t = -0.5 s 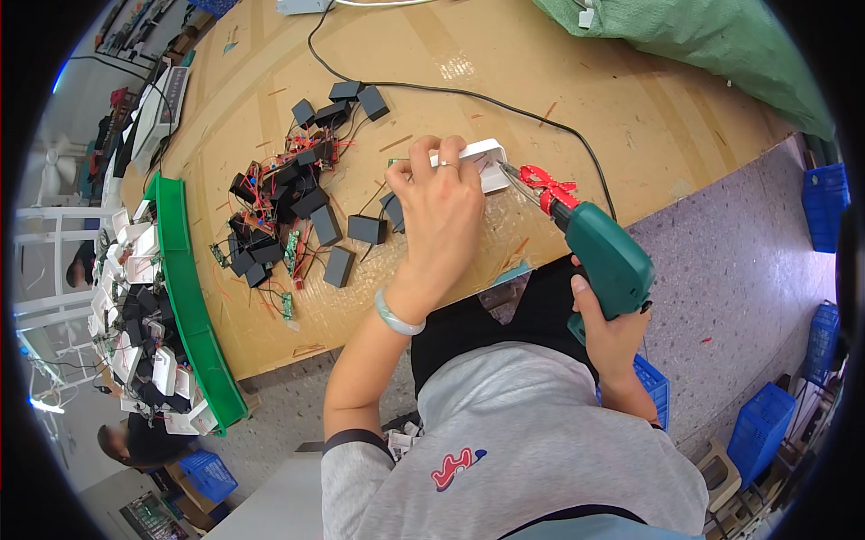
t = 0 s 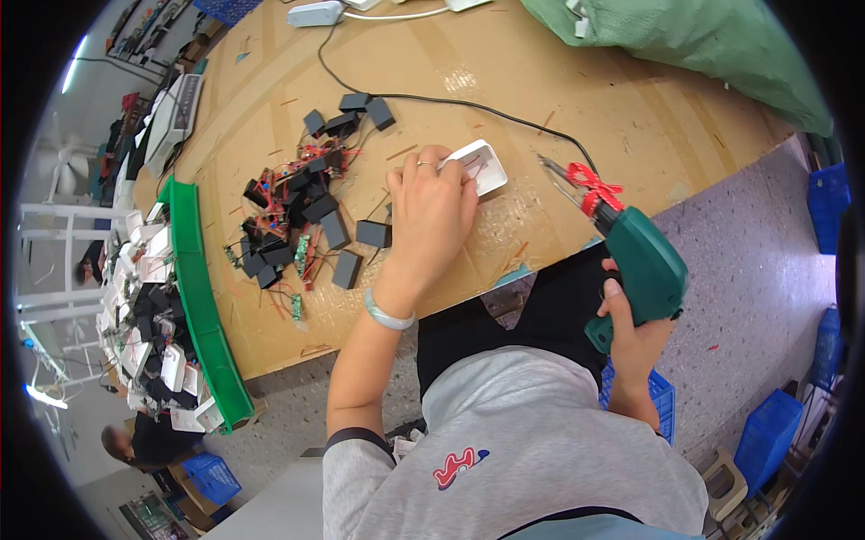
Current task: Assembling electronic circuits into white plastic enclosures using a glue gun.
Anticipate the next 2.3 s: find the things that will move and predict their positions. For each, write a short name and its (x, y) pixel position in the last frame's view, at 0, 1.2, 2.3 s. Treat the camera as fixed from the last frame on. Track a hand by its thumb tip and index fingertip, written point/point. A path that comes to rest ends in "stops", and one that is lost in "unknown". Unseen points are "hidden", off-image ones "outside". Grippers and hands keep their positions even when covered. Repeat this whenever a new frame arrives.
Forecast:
green soldering gun with red tie: (641, 261) (659, 238) (683, 236)
white plastic enclosure: hidden outside (482, 70)
green circuit board wired to black boxes: (383, 229) (374, 262) (374, 262)
left hand: (463, 188)/(455, 180) (104, 284)/(86, 300) (452, 97)/(443, 84)
right hand: (609, 283)/(618, 253) (631, 256)/(635, 237) (656, 251)/(661, 229)

